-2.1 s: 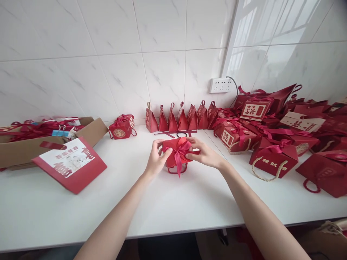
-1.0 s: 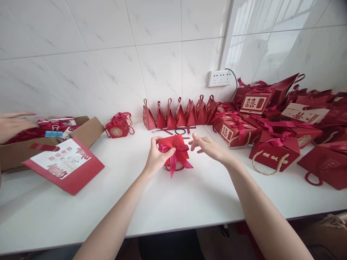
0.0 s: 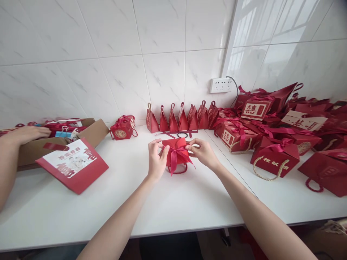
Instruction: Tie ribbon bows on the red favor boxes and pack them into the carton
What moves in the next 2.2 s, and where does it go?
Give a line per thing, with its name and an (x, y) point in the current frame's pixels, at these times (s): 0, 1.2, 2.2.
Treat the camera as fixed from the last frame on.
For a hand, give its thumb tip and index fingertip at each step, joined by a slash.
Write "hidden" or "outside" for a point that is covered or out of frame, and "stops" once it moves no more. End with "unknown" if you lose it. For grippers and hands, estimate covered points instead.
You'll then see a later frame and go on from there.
right hand: (184, 145)/(190, 148) (179, 158)/(183, 152) (176, 163)/(181, 134)

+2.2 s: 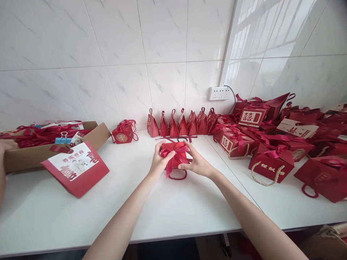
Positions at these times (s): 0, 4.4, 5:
red gift bag with white illustrated flap: (78, 170) (78, 170) (109, 164)
left hand: (174, 150)/(166, 142) (157, 161)/(158, 157) (105, 152)/(104, 155)

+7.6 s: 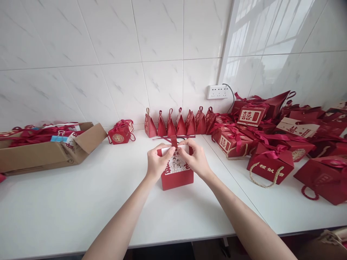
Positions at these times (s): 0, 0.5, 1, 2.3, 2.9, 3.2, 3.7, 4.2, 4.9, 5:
red gift bag with white illustrated flap: (177, 168) (177, 168) (178, 168) (178, 169) (178, 169) (178, 169) (177, 167) (182, 162) (174, 178) (174, 178)
right hand: (180, 147)/(178, 148) (180, 147)/(178, 148) (180, 148)/(179, 149) (181, 148)/(180, 150) (180, 148)/(180, 150) (180, 148)/(180, 150) (183, 146)/(186, 136) (181, 148)/(178, 143) (176, 155)/(180, 163) (175, 156)/(179, 162)

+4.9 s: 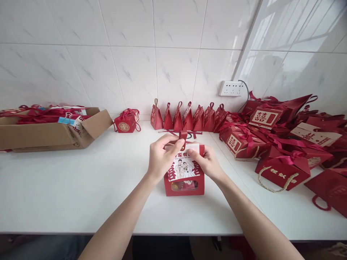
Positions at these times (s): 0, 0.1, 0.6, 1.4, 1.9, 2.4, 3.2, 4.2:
red gift bag with white illustrated flap: (184, 172) (184, 172) (184, 168) (189, 147) (204, 148) (201, 147) (187, 139) (194, 149)
left hand: (183, 140)/(182, 145) (183, 141)/(182, 145) (180, 142)/(180, 139) (167, 134)/(169, 127) (199, 166)/(190, 136) (197, 166)/(183, 139) (169, 136)/(169, 131) (184, 144)/(184, 140)
right hand: (188, 149)/(190, 157) (187, 150)/(190, 157) (197, 145)/(194, 147) (202, 135)/(198, 136) unknown

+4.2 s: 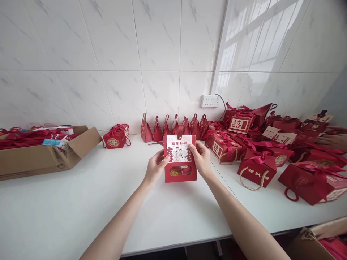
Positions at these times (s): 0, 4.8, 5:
left hand: (170, 155)/(171, 151) (173, 171)/(174, 172) (172, 172)/(174, 173)

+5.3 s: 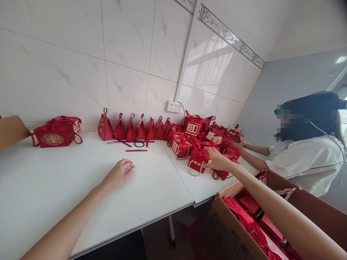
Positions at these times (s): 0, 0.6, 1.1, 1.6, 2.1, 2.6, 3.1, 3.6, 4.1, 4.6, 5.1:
red favor box with ribbon and gold rope handles: (198, 160) (167, 170) (132, 172) (131, 159) (132, 159) (129, 161) (130, 159) (133, 158) (135, 166) (133, 162) (131, 162)
left hand: (132, 168)/(134, 170) (132, 165)/(134, 166) (115, 153)/(122, 152) (123, 157)/(120, 147) (128, 162)/(121, 144) (129, 158)/(121, 146) (120, 153)/(114, 151) (125, 155)/(113, 168) (121, 159)/(115, 165) (106, 153)/(105, 153) (74, 146)/(79, 150)
right hand: (203, 165)/(203, 149) (175, 170)/(160, 152) (128, 168)/(136, 146) (132, 171)/(140, 144) (137, 155)/(144, 154) (136, 158)/(142, 161) (139, 152)/(143, 157) (144, 148)/(146, 154) (146, 148)/(144, 152) (156, 143)/(157, 146) (176, 139)/(177, 144)

